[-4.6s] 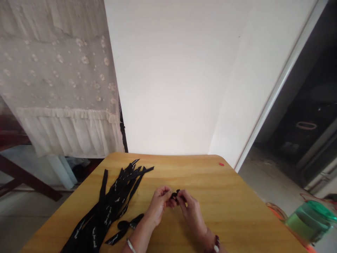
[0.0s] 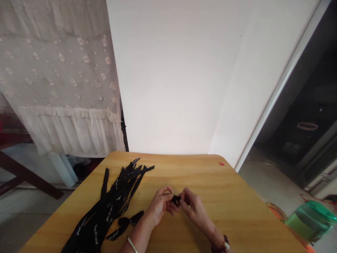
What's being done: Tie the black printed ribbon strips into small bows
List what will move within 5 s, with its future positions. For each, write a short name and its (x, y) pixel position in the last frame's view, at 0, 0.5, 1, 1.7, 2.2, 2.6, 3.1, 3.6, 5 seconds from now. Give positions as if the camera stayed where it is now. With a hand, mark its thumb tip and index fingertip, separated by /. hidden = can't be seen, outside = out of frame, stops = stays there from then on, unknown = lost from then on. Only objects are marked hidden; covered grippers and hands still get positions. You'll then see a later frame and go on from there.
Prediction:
black printed ribbon: (176, 200) (177, 194) (178, 194) (177, 195) (176, 196) (177, 193) (179, 197) (179, 198) (178, 195)
left hand: (175, 193)/(171, 193) (172, 188)/(169, 190) (176, 196)/(177, 186) (178, 196)/(174, 191) (179, 200)/(179, 196) (176, 195)/(176, 192) (175, 191)/(176, 192) (179, 198)/(176, 192) (178, 195)/(178, 196)
right hand: (180, 201)/(184, 204) (182, 194)/(188, 198) (183, 192)/(186, 194) (179, 194)/(181, 197) (179, 196)/(180, 200) (179, 195)/(180, 201) (180, 201)/(178, 202) (182, 190)/(179, 193) (183, 188)/(182, 197)

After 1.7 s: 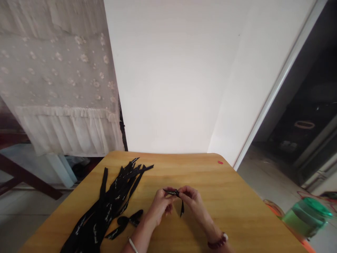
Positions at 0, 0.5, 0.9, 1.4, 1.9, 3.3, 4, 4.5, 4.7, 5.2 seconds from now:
black printed ribbon: (176, 193) (175, 195) (176, 192) (178, 195) (178, 197) (177, 194) (179, 198) (179, 200) (180, 201) (175, 193)
left hand: (177, 194)/(173, 189) (178, 198)/(178, 194) (175, 193)/(175, 190) (174, 190)/(174, 190) (178, 196)/(175, 191) (177, 193)/(177, 195) (180, 196)/(182, 197) (182, 203)/(184, 204) (184, 204)/(184, 207) (179, 195)/(180, 193)
right hand: (178, 193)/(179, 195) (178, 195)/(179, 198) (177, 194)/(179, 199) (179, 200)/(177, 201) (181, 189)/(177, 191) (182, 186)/(181, 195) (180, 190)/(178, 191) (178, 192)/(179, 196) (178, 191)/(180, 196) (180, 190)/(180, 196)

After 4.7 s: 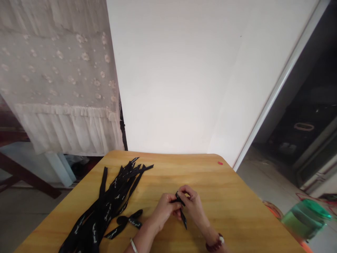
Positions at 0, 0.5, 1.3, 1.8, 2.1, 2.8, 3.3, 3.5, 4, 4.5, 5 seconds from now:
black printed ribbon: (180, 201) (175, 193) (175, 195) (177, 196) (178, 192) (180, 199) (181, 205) (182, 207) (176, 195) (175, 193) (170, 188)
left hand: (183, 204)/(184, 208) (178, 195)/(180, 193) (172, 186)/(174, 192) (181, 198)/(177, 187) (174, 190)/(171, 186) (180, 198)/(181, 196) (182, 203)/(183, 206) (184, 205)/(185, 210) (176, 193)/(174, 194) (176, 193)/(174, 194) (171, 189)/(170, 187)
right hand: (178, 191)/(179, 196) (179, 190)/(180, 196) (179, 192)/(182, 198) (178, 192)/(177, 196) (180, 190)/(180, 193) (178, 189)/(179, 198) (178, 191)/(181, 200) (178, 191)/(181, 199) (179, 190)/(182, 197) (183, 186)/(180, 192) (179, 183)/(175, 188)

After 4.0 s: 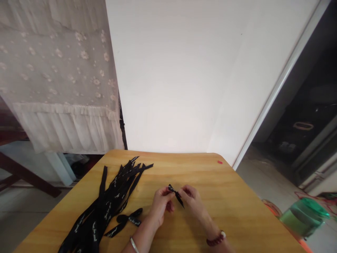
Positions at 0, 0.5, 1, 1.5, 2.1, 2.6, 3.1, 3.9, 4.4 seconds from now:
black printed ribbon: (176, 194) (175, 192) (170, 186) (169, 189) (170, 186) (168, 185) (170, 186) (172, 192) (172, 192)
left hand: (176, 192)/(174, 193) (176, 192)/(174, 193) (171, 188)/(170, 186) (174, 189)/(174, 189) (171, 188)/(171, 187) (169, 186)/(168, 186) (170, 186)/(168, 185) (172, 186)/(174, 190) (170, 185)/(171, 190)
right hand: (179, 189)/(182, 196) (183, 185)/(180, 191) (179, 182)/(175, 187) (175, 187)/(173, 190) (178, 184)/(174, 191) (172, 188)/(177, 199) (177, 186)/(178, 195) (175, 189)/(177, 196) (176, 189)/(178, 195)

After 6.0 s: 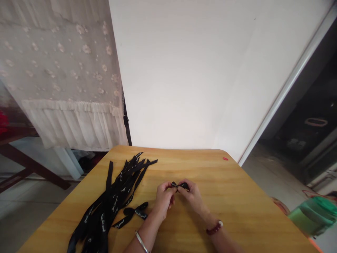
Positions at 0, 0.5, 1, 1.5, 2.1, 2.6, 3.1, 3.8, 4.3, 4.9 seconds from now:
left hand: (178, 186)/(175, 188) (175, 180)/(174, 185) (176, 181)/(173, 184) (176, 182)/(172, 185) (180, 188)/(178, 188) (181, 190)/(180, 189) (178, 186)/(178, 186) (181, 186)/(176, 186) (180, 187)/(177, 190) (174, 180)/(173, 186)
right hand: (178, 187)/(178, 188) (179, 185)/(181, 189) (178, 185)/(179, 187) (184, 179)/(182, 186) (180, 182)/(183, 188) (178, 186)/(183, 189) (180, 184)/(182, 188) (179, 186)/(180, 188) stops

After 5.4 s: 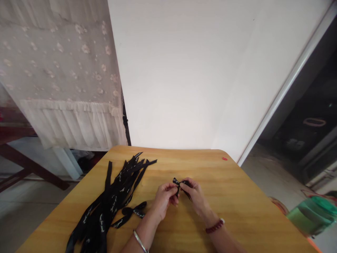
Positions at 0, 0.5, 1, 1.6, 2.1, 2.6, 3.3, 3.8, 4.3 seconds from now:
left hand: (179, 188)/(178, 188) (179, 187)/(176, 187) (177, 186)/(174, 187) (174, 180)/(175, 184) (172, 180)/(172, 184) (179, 187)/(175, 182) (173, 180)/(173, 186) (174, 181)/(173, 186) (176, 185)/(173, 188)

